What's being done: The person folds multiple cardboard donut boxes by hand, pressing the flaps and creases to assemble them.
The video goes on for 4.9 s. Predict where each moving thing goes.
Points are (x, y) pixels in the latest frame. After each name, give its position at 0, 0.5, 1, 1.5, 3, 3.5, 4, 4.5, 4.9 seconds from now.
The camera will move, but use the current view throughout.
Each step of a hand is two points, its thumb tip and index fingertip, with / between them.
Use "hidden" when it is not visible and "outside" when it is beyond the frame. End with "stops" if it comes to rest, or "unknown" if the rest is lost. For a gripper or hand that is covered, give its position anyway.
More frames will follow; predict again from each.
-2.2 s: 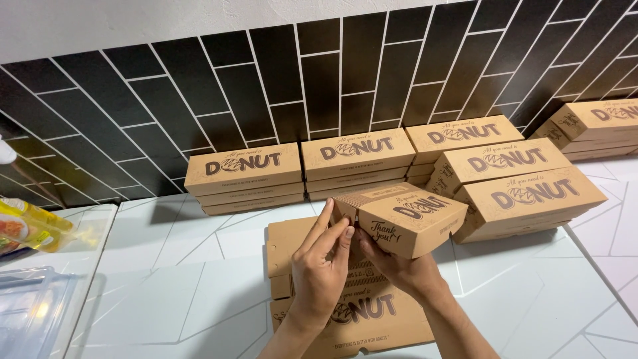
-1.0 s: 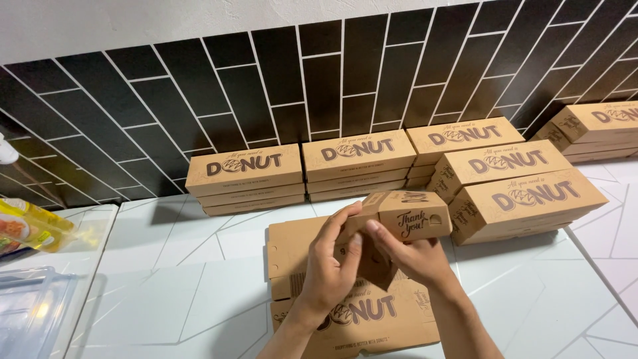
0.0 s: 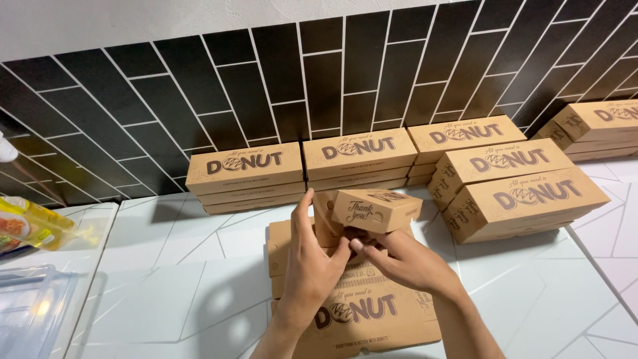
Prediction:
folded cardboard donut box: (367, 215) (365, 214) (374, 218) (375, 218) (381, 220) (384, 220) stops
left hand: (348, 237)/(310, 192) (337, 234)/(328, 243) (339, 239)/(340, 245) (346, 241)/(340, 244) (342, 241)/(343, 234) (348, 247)/(350, 235) (353, 251)/(352, 239) (342, 245)/(344, 236) (348, 245)/(347, 238)

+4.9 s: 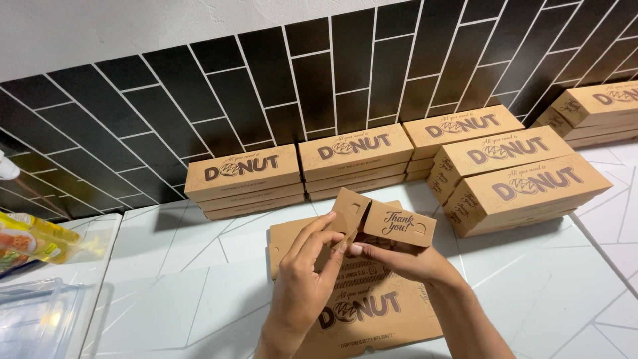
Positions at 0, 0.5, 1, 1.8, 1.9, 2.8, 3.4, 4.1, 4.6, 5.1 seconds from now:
folded cardboard donut box: (380, 224) (386, 231) (386, 227) (388, 229) (384, 227) (339, 209) (336, 231) (341, 247) stops
left hand: (342, 247)/(341, 240) (340, 256)/(344, 243) (351, 256)/(351, 235) (357, 253)/(344, 197) (355, 253)/(342, 198) (309, 241)/(286, 192) (283, 259)/(278, 230) (270, 262)/(276, 233) (269, 255)/(281, 241) (270, 253)/(270, 237)
right hand: (357, 248)/(350, 243) (355, 250)/(353, 241) (362, 248)/(352, 240) (364, 234)/(372, 257) (363, 234)/(372, 259) (405, 231)/(398, 229) (399, 227)/(396, 216) (410, 244)/(399, 215) (410, 246)/(389, 227) (397, 261)/(386, 228)

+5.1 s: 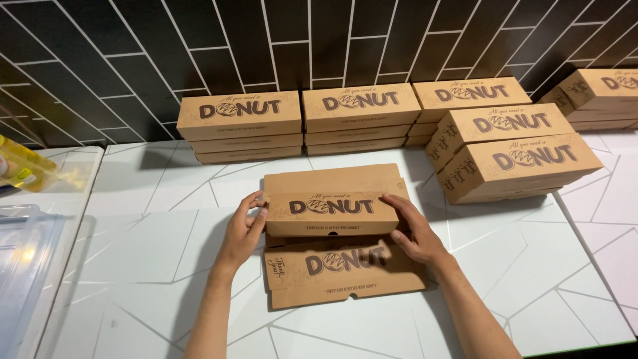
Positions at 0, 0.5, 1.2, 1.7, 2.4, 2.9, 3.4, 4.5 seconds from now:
left hand: (262, 210)/(262, 195) (271, 214)/(259, 194) (277, 226)/(272, 205) (288, 233)/(289, 204) (302, 236)/(280, 200) (286, 227)/(274, 209) (320, 242)/(310, 213) (287, 227)/(271, 204)
right hand: (392, 230)/(384, 197) (396, 217)/(393, 195) (388, 235)/(384, 203) (380, 239)/(369, 204) (378, 227)/(385, 196) (391, 223)/(387, 200) (358, 240)/(358, 211) (401, 229)/(396, 196)

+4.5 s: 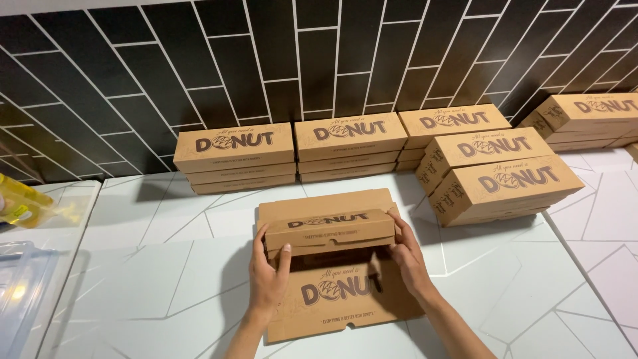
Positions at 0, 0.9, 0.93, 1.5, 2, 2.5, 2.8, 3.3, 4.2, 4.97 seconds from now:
folded cardboard donut box: (330, 233) (335, 233) (334, 233) (324, 236) (228, 209) (177, 208) (176, 204) (176, 207) (181, 202) (181, 202)
left hand: (286, 247)/(270, 226) (294, 247)/(291, 238) (292, 246)/(288, 236) (311, 257)/(297, 275) (222, 216)/(226, 217) (172, 213)/(159, 228) (181, 224)/(130, 240) (232, 227)/(215, 211) (323, 345)/(322, 276) (300, 323)/(307, 299)
right hand: (396, 246)/(390, 215) (390, 234)/(388, 213) (389, 234)/(384, 215) (377, 239)/(369, 222) (390, 226)/(390, 210) (386, 226)/(386, 214) (383, 227)/(385, 214) (379, 231)/(384, 216) (366, 323)/(365, 255) (394, 313)/(377, 293)

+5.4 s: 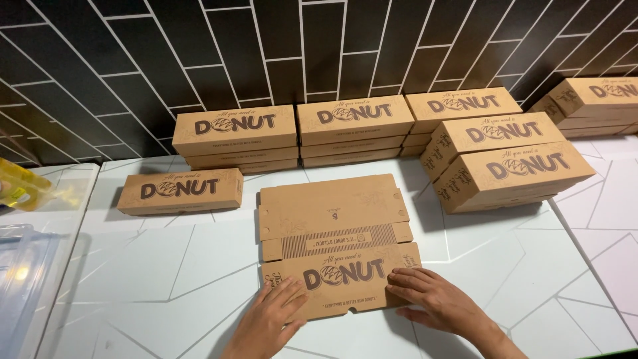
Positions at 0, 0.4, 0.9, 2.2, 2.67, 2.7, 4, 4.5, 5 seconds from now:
flat cardboard donut box blank: (338, 240) (338, 240) (334, 241) (338, 239) (339, 239) (339, 239) (347, 239) (342, 256) (334, 297)
left hand: (301, 321)/(306, 296) (303, 322)/(306, 296) (298, 310)/(300, 297) (287, 291)/(288, 288) (283, 305)/(281, 281) (279, 302)/(281, 279) (287, 297)/(285, 271) (257, 300)/(263, 284) (237, 275)/(217, 271)
right hand: (399, 309)/(388, 287) (400, 306)/(387, 288) (407, 294)/(395, 280) (406, 294)/(396, 266) (439, 275)/(412, 247) (436, 273)/(412, 246) (419, 252)/(417, 217) (433, 252)/(424, 233) (440, 253)/(432, 252)

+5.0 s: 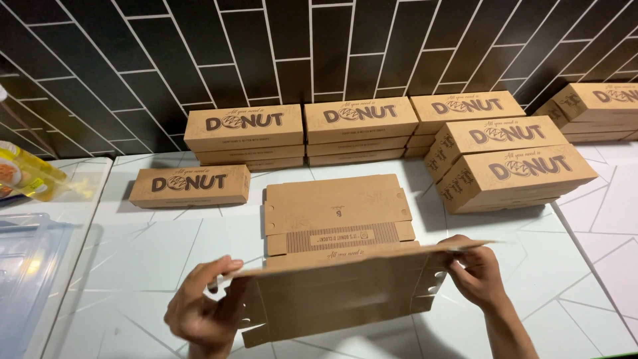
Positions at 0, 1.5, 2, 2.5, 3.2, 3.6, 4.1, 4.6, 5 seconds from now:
flat cardboard donut box blank: (341, 289) (343, 242) (344, 241) (344, 244) (345, 246) (341, 248) stops
left hand: (246, 268)/(227, 263) (278, 226)/(286, 211) (322, 203)/(308, 179) (333, 205)/(330, 189) (325, 220)/(328, 195) (295, 209)/(281, 191) (333, 219)/(334, 196) (312, 211)/(305, 191) (293, 204)/(273, 192)
right hand: (444, 255)/(436, 254) (334, 241)/(339, 209) (327, 245)/(332, 211) (327, 244)/(332, 214) (322, 213)/(324, 192) (366, 194)/(381, 181) (335, 217)/(334, 195) (359, 200)/(365, 184) (371, 192)/(389, 179)

